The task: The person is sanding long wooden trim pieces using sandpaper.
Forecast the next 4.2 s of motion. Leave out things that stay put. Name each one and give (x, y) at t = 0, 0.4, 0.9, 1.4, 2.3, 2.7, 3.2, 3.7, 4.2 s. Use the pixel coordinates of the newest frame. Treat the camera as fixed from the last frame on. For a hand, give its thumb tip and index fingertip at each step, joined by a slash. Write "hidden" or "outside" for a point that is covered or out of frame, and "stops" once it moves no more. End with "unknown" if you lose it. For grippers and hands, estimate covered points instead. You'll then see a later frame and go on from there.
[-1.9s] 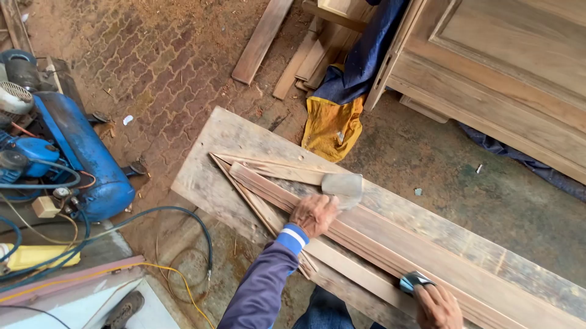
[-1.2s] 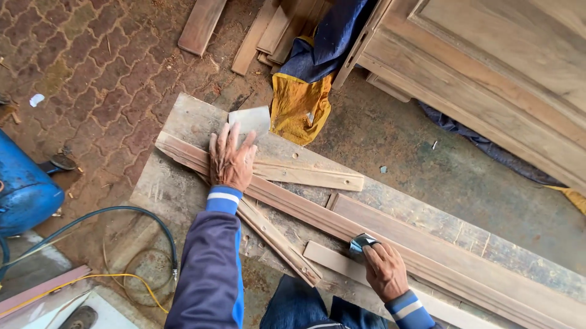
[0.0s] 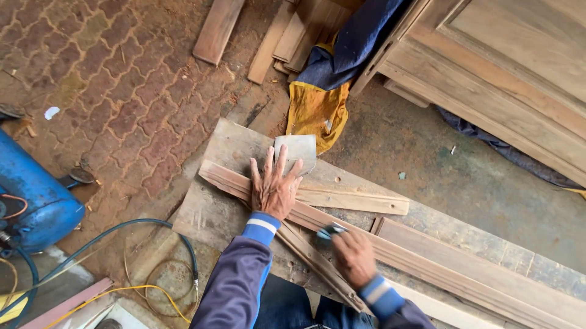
grey sandpaper sheet: (296, 154) (295, 153) (294, 154) (294, 154) (293, 154) (292, 156) (274, 144) stops
folded blue sandpaper: (331, 233) (390, 262) (338, 239) (320, 230) (316, 222) (319, 222) (290, 215) (364, 253) (356, 251)
left hand: (298, 180)/(300, 162) (299, 180)/(300, 161) (299, 180)/(300, 162) (297, 179)/(299, 162) (296, 179)/(297, 162) (297, 181)/(296, 162) (278, 168)/(280, 151) stops
right hand: (339, 252)/(334, 237) (397, 273)/(394, 267) (345, 251)/(341, 243) (332, 247)/(323, 236) (322, 243)/(316, 228) (324, 242)/(317, 227) (300, 237)/(293, 221) (367, 274)/(363, 257) (365, 268)/(362, 255)

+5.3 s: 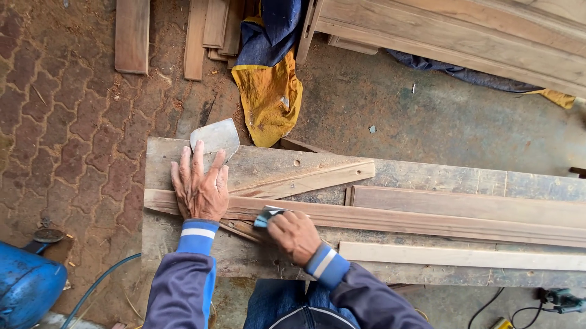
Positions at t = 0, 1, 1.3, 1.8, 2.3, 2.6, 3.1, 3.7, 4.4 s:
grey sandpaper sheet: (215, 142) (216, 139) (216, 140) (214, 141) (213, 141) (212, 140) (215, 141) (324, 185) (402, 224)
folded blue sandpaper: (269, 218) (396, 230) (326, 223) (407, 230) (302, 222) (386, 228) (382, 231) (465, 224) hidden
left hand: (226, 169)/(223, 151) (225, 170)/(223, 153) (226, 170)/(223, 153) (225, 170)/(222, 153) (224, 169)/(221, 153) (225, 169)/(222, 153) (224, 171)/(222, 154) (330, 213)/(333, 194) (412, 241)/(402, 226)
right hand: (289, 234)/(277, 225) (407, 242)/(399, 232) (339, 237)/(328, 227) (406, 241)/(401, 233) (312, 235)/(303, 225) (391, 236)/(388, 230) (395, 244)/(388, 233) (469, 237)/(468, 226) unknown

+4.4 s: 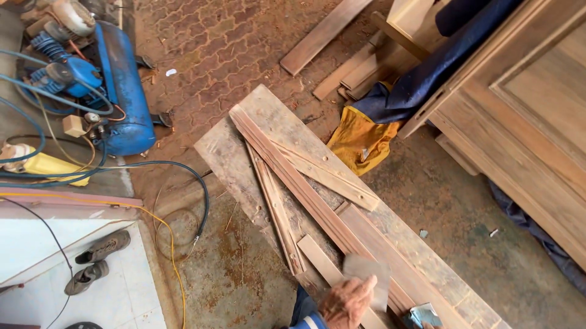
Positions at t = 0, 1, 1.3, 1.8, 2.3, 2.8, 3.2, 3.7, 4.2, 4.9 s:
grey sandpaper sheet: (367, 280) (353, 238) (292, 169) (292, 178) (263, 140) (257, 128) stops
folded blue sandpaper: hidden hidden hidden hidden (318, 215) (295, 190) (313, 201) (293, 174) (285, 167) (310, 200)
left hand: (363, 299)/(366, 282) (374, 246)/(349, 216) (320, 173)/(294, 155) (314, 193)/(313, 179) (284, 149)/(276, 128) (276, 139)/(271, 119) stops

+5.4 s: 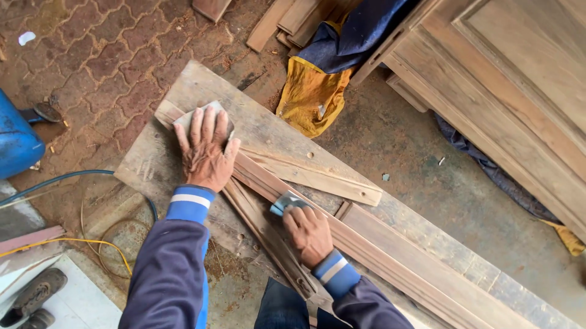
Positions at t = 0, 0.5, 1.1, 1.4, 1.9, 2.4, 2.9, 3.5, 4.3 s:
grey sandpaper sheet: (203, 125) (206, 123) (206, 127) (206, 127) (205, 127) (205, 123) (205, 123) (243, 159) (245, 157)
folded blue sandpaper: (288, 206) (339, 239) (264, 188) (294, 208) (282, 193) (290, 201) (374, 251) (318, 224) (353, 232)
left hand: (238, 142)/(223, 111) (236, 140)/(223, 110) (237, 140)/(222, 112) (238, 141)/(222, 113) (237, 140)/(221, 111) (238, 141)/(222, 110) (240, 143)/(226, 112) (273, 177)/(260, 145) (274, 176)/(261, 145)
right hand: (301, 227)/(293, 212) (339, 263)/(337, 246) (274, 213)/(268, 198) (300, 225)/(293, 208) (286, 206)/(280, 195) (292, 220)/(286, 203) (370, 267)/(366, 251) (324, 243)/(316, 225) (343, 246)/(344, 230)

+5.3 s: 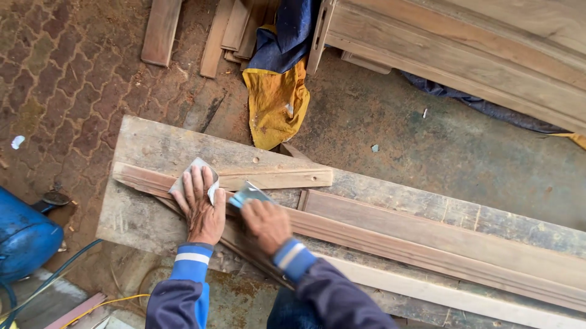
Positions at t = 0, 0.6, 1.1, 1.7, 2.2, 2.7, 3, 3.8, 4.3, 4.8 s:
grey sandpaper sheet: (195, 183) (157, 175) (156, 176) (351, 230) (255, 204) (251, 203) (252, 202) (222, 198) (207, 193) (198, 187)
folded blue sandpaper: (249, 197) (226, 188) (221, 192) (414, 249) (388, 242) (350, 233) (364, 237) (358, 241) (323, 230) (317, 227)
left hand: (220, 191)/(202, 167) (189, 181)/(164, 159) (189, 181)/(165, 159) (374, 243)/(361, 214) (283, 202)/(262, 184) (283, 203)/(260, 184) (284, 203)/(261, 184) (254, 198)/(235, 177) (239, 194)/(214, 174) (226, 193)/(209, 171)
right hand: (257, 219)/(251, 206) (248, 211)/(231, 196) (240, 213)/(226, 200) (415, 260)/(412, 252) (401, 260)/(391, 248) (365, 251)/(353, 238) (369, 254)/(362, 242) (361, 256)/(353, 244) (330, 247)/(318, 232) (324, 241)/(314, 230)

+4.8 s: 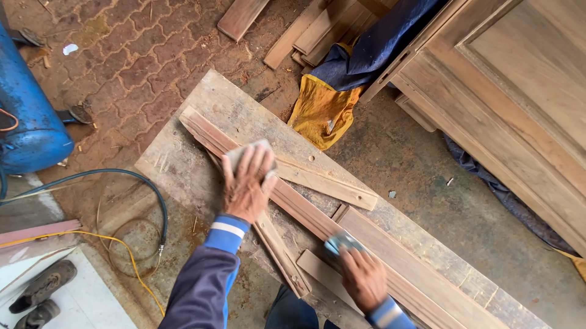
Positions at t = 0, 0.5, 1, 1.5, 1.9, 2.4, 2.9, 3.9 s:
grey sandpaper sheet: (251, 161) (237, 152) (235, 149) (234, 148) (238, 149) (296, 186) (395, 243) (443, 266)
folded blue sandpaper: (343, 244) (300, 209) (291, 207) (279, 199) (403, 299) (411, 311) (408, 306) outside
left hand: (272, 177)/(268, 150) (262, 166)/(252, 139) (262, 166)/(251, 138) (262, 166)/(250, 138) (261, 168)/(252, 139) (307, 212)/(311, 181) (404, 267)/(415, 240) (436, 291)/(458, 269)
right hand: (344, 260)/(340, 245) (308, 235)/(300, 213) (294, 229)/(294, 216) (286, 228)/(284, 207) (399, 311)/(400, 298) outside/(413, 314) outside/(414, 315) outside

